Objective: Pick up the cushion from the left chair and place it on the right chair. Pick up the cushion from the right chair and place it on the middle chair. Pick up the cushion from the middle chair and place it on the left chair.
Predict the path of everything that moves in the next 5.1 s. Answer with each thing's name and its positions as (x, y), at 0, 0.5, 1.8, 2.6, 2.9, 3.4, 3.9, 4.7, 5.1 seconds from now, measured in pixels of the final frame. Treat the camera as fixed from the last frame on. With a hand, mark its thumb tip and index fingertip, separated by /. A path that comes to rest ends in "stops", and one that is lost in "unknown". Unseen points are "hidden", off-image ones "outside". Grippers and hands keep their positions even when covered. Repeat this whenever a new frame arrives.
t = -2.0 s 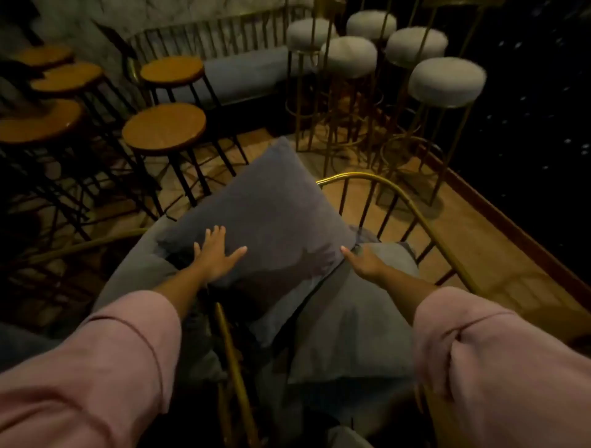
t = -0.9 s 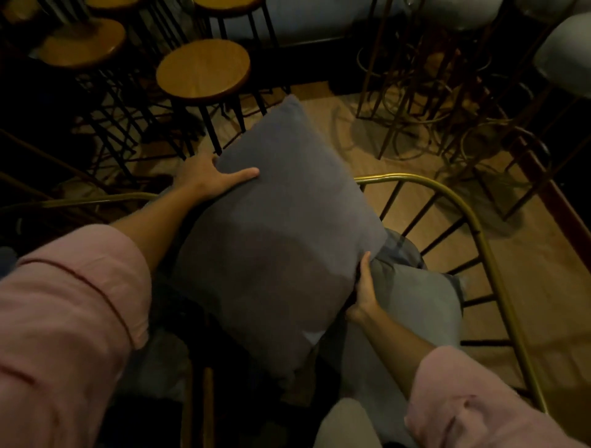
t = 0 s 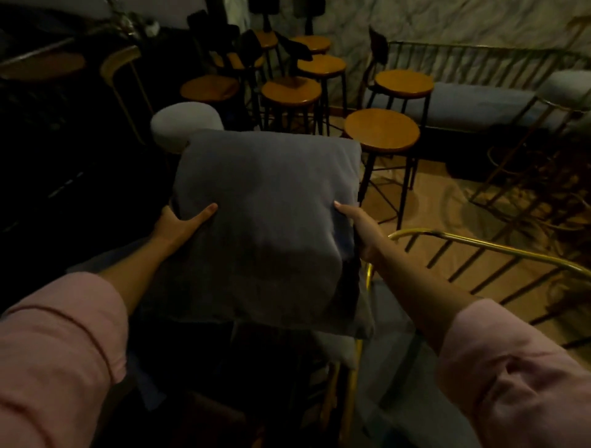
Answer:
purplish blue velvet cushion: (266, 231) (238, 255) hidden hidden hidden hidden (245, 265) stops
flat light gray cushion: (416, 388) (416, 388) (516, 411) (499, 401) (485, 406) (466, 413) (453, 404) stops
left hand: (215, 204)/(180, 204) (239, 293)/(203, 255) (466, 383)/(428, 369) (463, 372)/(440, 366) (459, 388)/(424, 379) (430, 397)/(392, 396) (396, 351)/(375, 341) (191, 296)/(177, 302) (179, 258)/(170, 285)
right hand: (328, 203)/(334, 208) (272, 254)/(288, 234) outside (576, 431)/(586, 430) (568, 427)/(580, 422) (547, 444)/(558, 435) (506, 377)/(513, 352) (281, 248)/(294, 242) (283, 239)/(299, 243)

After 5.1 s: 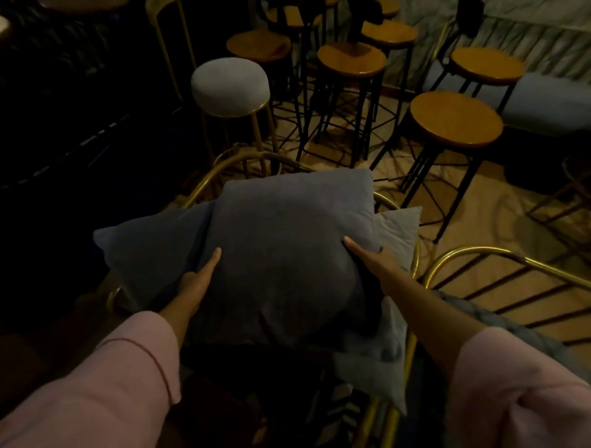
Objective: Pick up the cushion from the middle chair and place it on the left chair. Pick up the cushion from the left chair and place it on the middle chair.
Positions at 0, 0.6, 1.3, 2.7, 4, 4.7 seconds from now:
purplish blue velvet cushion: (288, 259) (398, 254) outside (590, 301) stops
plump gray cushion: (388, 314) (388, 314) (388, 314) (388, 314) (350, 294) (434, 365)
left hand: (221, 244)/(204, 268) (321, 197)/(304, 202) outside (337, 336)/(323, 335) (302, 280)/(281, 293) (384, 349)/(352, 307)
right hand: (345, 241)/(360, 247) (537, 280)/(530, 267) outside (495, 335)/(493, 346) (394, 303)/(407, 301) outside

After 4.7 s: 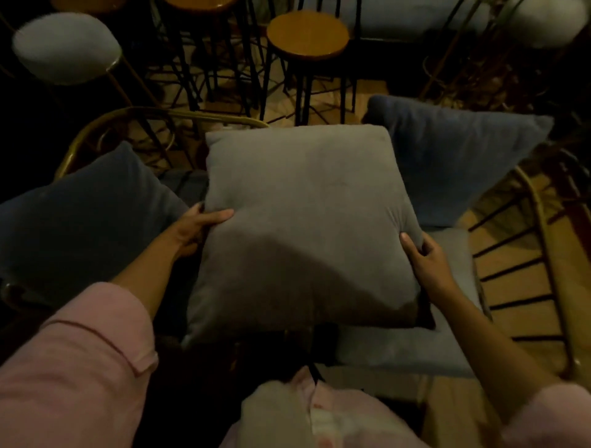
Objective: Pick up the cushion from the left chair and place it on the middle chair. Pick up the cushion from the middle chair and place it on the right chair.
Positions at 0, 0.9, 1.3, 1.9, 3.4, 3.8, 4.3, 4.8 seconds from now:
plump gray cushion: (309, 231) (424, 282) (429, 285) (400, 257) stops
dark blue cushion: (88, 226) (88, 226) (88, 226) (88, 226) (114, 231) (163, 242) (170, 253) (175, 240)
left hand: (237, 215)/(225, 205) (416, 287)/(381, 243) (360, 292)/(336, 256) (123, 265)/(81, 245) (67, 226)/(18, 232) (129, 229)/(100, 207) (137, 259)/(118, 235) (150, 250)/(131, 232)
right hand: (401, 236)/(400, 231) (479, 305)/(513, 281) (461, 273)/(469, 261) (228, 219)/(239, 203) (173, 202)/(194, 199) (207, 249)/(235, 240) (190, 267)/(231, 251) (230, 258)/(264, 244)

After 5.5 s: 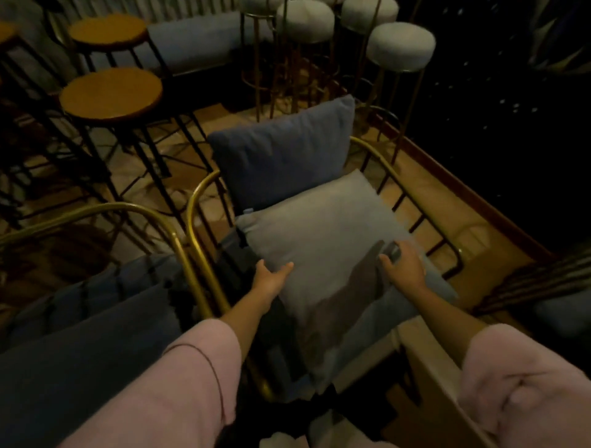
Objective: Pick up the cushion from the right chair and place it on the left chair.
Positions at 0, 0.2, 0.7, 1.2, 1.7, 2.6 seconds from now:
plump gray cushion: (337, 268) (342, 265) (348, 261) (251, 230) (20, 238) (28, 259)
left hand: (295, 260)/(265, 260) (322, 249)/(272, 257) (292, 228)/(271, 254) (149, 207)/(150, 231) outside outside
right hand: (379, 257)/(394, 249) (394, 235)/(409, 236) (399, 206)/(403, 222) (317, 178)/(317, 201) (71, 175)/(116, 176) (75, 238)/(108, 237)

